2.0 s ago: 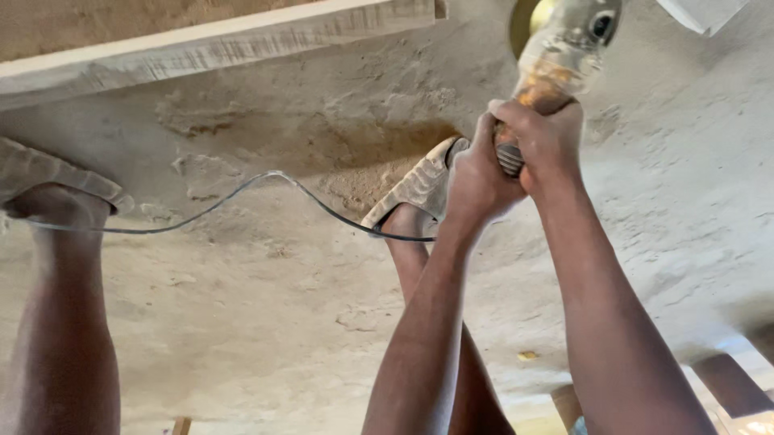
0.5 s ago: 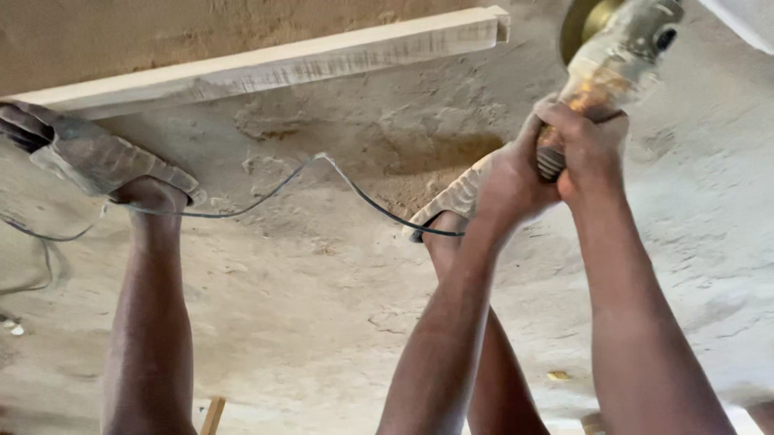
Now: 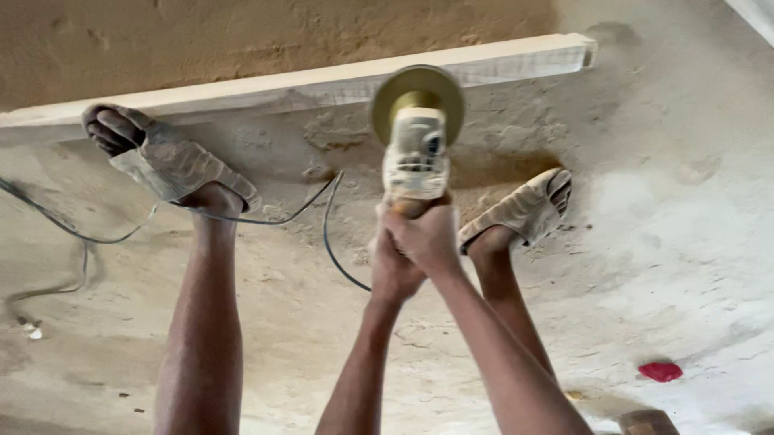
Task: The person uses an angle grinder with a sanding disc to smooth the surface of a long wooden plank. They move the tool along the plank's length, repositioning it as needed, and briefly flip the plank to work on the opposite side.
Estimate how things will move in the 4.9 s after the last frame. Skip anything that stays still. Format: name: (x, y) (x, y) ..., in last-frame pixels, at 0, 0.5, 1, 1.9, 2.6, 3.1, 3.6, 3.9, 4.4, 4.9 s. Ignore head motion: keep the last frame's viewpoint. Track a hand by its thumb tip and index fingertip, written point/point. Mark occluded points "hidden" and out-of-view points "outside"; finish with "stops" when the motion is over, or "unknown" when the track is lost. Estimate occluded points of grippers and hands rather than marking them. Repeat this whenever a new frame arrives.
angle grinder with sanding disc: (416, 167) (272, 151) (522, 149) (283, 160) (636, 145) (291, 157) (347, 150) (517, 155) (336, 180) (411, 165)
left hand: (443, 241)/(412, 200) (344, 209)/(311, 185) (516, 228)/(485, 172) (343, 214)/(316, 192) (614, 219)/(586, 152) (361, 224)/(336, 197) (389, 214)/(365, 185) (517, 225)/(487, 180) (387, 235)/(368, 210) (441, 227)/(412, 198)
right hand: (384, 210)/(394, 186) (269, 191)/(281, 145) (477, 175)/(485, 163) (285, 188)/(306, 158) (575, 168)/(578, 159) (297, 194)/(322, 151) (333, 188)/(359, 144) (472, 175)/(481, 168) (333, 210)/(355, 168) (387, 195)/(404, 167)

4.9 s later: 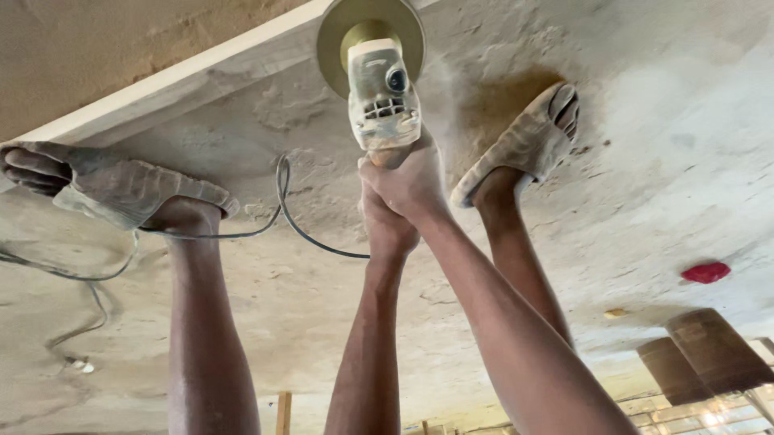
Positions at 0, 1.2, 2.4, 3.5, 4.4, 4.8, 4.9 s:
angle grinder with sanding disc: (385, 118) (324, 141) (607, 64) (606, 2) (224, 151) (343, 130) (362, 122)
left hand: (433, 182)/(395, 156) (394, 198)/(362, 178) (587, 162)/(544, 107) (598, 116)/(554, 80) (332, 205)/(299, 188) (417, 181)/(385, 164) (432, 171)/(398, 153)
right hand: (366, 160)/(377, 123) (322, 181)/(329, 124) (537, 106)/(545, 95) (543, 59)/(577, 40) (241, 201)/(247, 161) (357, 163)/(368, 129) (374, 158)/(383, 124)

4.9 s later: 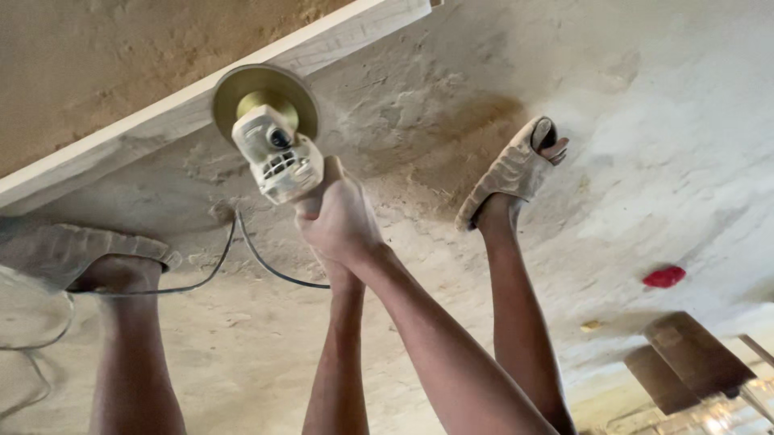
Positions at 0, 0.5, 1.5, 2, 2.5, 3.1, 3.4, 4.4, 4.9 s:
angle grinder with sanding disc: (288, 169) (432, 115) (318, 130) (530, 64) (253, 200) (358, 155) (329, 160) (223, 177) (347, 117)
left hand: (365, 208)/(333, 193) (443, 189)/(402, 142) (373, 190)/(350, 168) (527, 168)/(482, 112) (335, 251)/(306, 230) (379, 238)/(352, 209) (477, 199)/(441, 169) (321, 212)/(292, 194) (401, 188)/(368, 158)
right hand: (297, 201)/(304, 170) (390, 149)/(403, 136) (314, 186)/(331, 139) (473, 115)/(492, 94) (260, 241)/(269, 202) (310, 205)/(326, 180) (424, 154)/(437, 135) (248, 218)/(260, 158) (332, 173)/(351, 128)

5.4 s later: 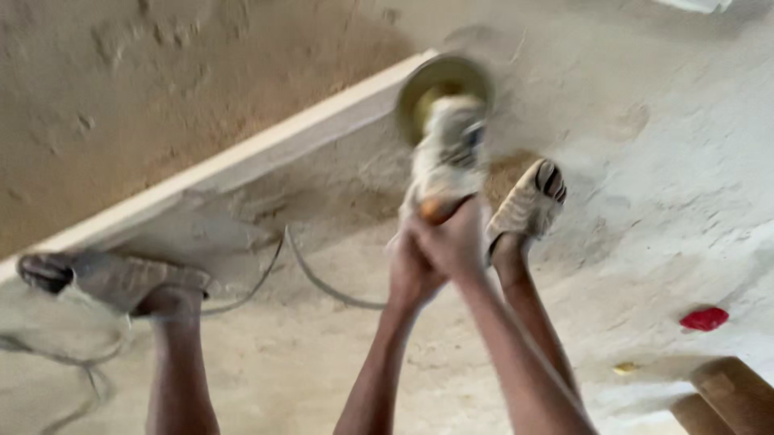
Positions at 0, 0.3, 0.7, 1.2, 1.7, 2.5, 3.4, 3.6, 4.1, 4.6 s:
angle grinder with sanding disc: (446, 167) (199, 244) (462, 131) (482, 165) (171, 260) (395, 169) (193, 252) (284, 199) (607, 141) (366, 227)
left hand: (414, 222)/(446, 211) (317, 257)/(285, 242) (468, 213)/(440, 187) (487, 243)/(457, 192) (267, 289)/(243, 276) (448, 230)/(416, 207) (294, 278)/(268, 266) (350, 248)/(326, 231) (599, 233)/(561, 174) (390, 350)/(314, 268)
right hand: (410, 209)/(430, 184) (221, 271)/(243, 220) (418, 165)/(433, 146) (438, 199)/(452, 179) (172, 294)/(180, 260) (389, 210)/(405, 172) (214, 283)/(223, 245) (286, 248)/(298, 201) (551, 172)/(568, 158) (335, 265)/(353, 233)

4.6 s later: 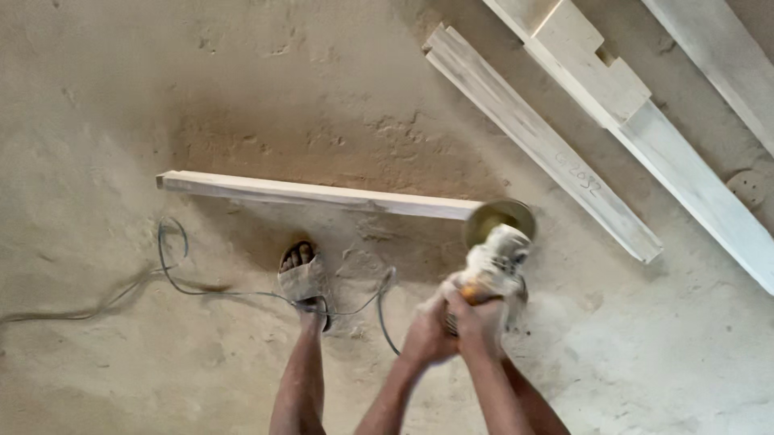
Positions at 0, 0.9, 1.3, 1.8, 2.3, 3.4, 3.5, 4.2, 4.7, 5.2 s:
angle grinder with sanding disc: (489, 271) (209, 239) (249, 230) (388, 244) (504, 276) (460, 316) (452, 314) (440, 316) (443, 299) (430, 305)
left hand: (480, 333)/(463, 275) (257, 280)/(241, 267) (276, 271)/(259, 255) (401, 285)/(382, 262) (505, 325)/(484, 282) (389, 371)/(353, 356) (383, 370)/(338, 356) (393, 369)/(393, 354) (397, 360)/(397, 345) (383, 379)/(361, 348)
right hand: (448, 286)/(461, 276) (203, 273)/(221, 245) (235, 260)/(253, 236) (365, 264)/(378, 260) (475, 291)/(480, 286) (452, 305)/(456, 294) (447, 306)/(449, 295) (455, 299)/(438, 291) (447, 293)/(439, 281) (405, 319)/(415, 299)

